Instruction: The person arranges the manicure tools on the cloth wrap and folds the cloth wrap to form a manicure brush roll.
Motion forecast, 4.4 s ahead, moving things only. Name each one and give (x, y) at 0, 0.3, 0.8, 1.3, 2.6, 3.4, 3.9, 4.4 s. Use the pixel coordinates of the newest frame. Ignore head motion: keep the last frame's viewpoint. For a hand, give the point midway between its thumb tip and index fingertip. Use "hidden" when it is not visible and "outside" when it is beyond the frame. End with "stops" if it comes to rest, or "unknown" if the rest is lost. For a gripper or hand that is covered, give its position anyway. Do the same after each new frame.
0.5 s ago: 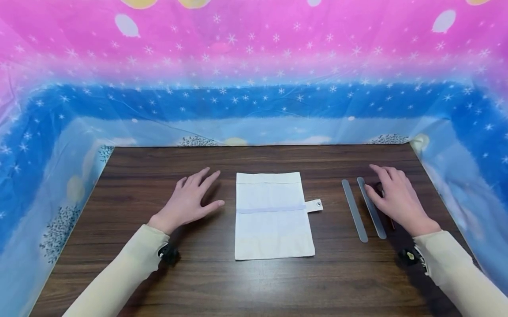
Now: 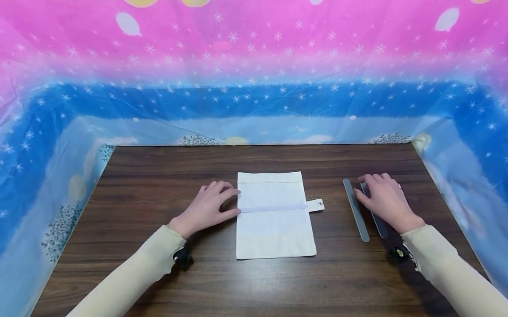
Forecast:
gray nail file: (356, 210) (356, 210) (356, 209) (351, 207) (337, 195) (307, 185) (289, 179) (271, 172)
right hand: (349, 185) (346, 190) (343, 193) (339, 192) (327, 173) (297, 164) (278, 153) (264, 147)

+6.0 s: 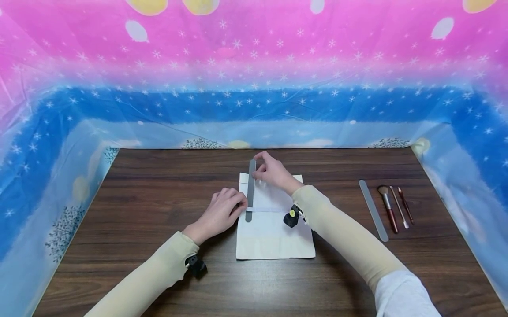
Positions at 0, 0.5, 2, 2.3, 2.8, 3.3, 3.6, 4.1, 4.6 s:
gray nail file: (251, 190) (250, 199) (251, 205) (251, 207) (251, 212) (250, 217) (250, 218) (250, 224) (250, 224)
right hand: (248, 165) (245, 172) (246, 177) (246, 179) (245, 186) (245, 190) (246, 190) (248, 190) (265, 187)

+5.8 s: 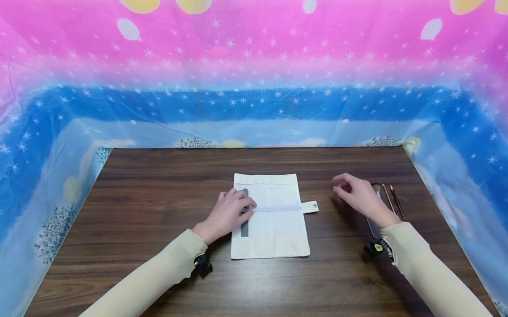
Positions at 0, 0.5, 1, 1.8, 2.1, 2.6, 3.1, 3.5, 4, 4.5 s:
gray nail file: (374, 227) (374, 227) (365, 209) (365, 211) (361, 210) (349, 207) (343, 203) (333, 196) (311, 191) (291, 184)
right hand: (325, 183) (347, 185) (350, 188) (345, 189) (342, 187) (335, 184) (326, 177) (315, 168) (294, 157) (277, 152)

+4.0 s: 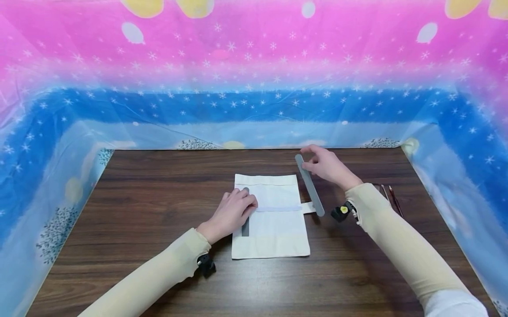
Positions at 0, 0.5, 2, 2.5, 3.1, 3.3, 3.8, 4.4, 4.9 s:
gray nail file: (310, 185) (291, 180) (261, 176) (262, 183) (261, 198) (261, 203) (262, 212) (262, 218) (261, 221)
right hand: (294, 158) (277, 153) (258, 151) (257, 157) (256, 170) (256, 174) (256, 183) (256, 189) (261, 188)

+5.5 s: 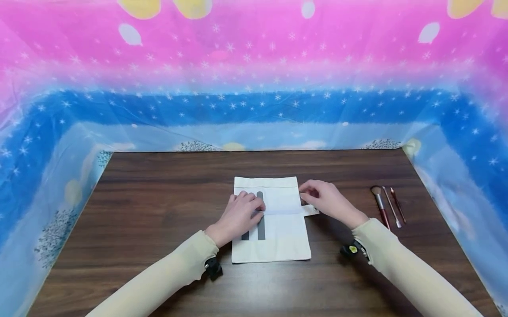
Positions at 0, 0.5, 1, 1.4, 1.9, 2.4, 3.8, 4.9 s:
red-handled fan brush: (382, 208) (382, 208) (382, 208) (382, 208) (379, 207) (369, 203) (294, 180) (275, 179)
right hand: (294, 191) (338, 191) (365, 192) (367, 194) (366, 197) (359, 199) (288, 172) (271, 169)

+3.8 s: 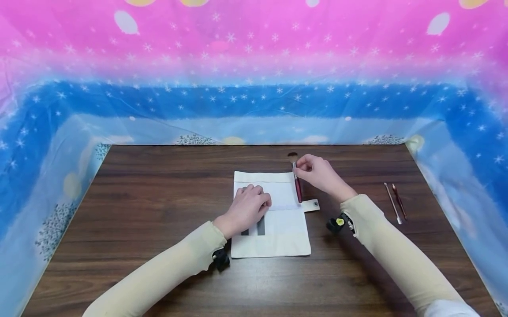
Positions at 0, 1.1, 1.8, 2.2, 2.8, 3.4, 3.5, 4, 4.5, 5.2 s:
red-handled fan brush: (296, 178) (277, 177) (273, 196) (274, 205) (274, 212) (274, 217) (274, 217) (273, 222) stops
right hand: (289, 168) (272, 165) (267, 180) (269, 191) (269, 193) (270, 199) (271, 198) (304, 188) (354, 187) (378, 192)

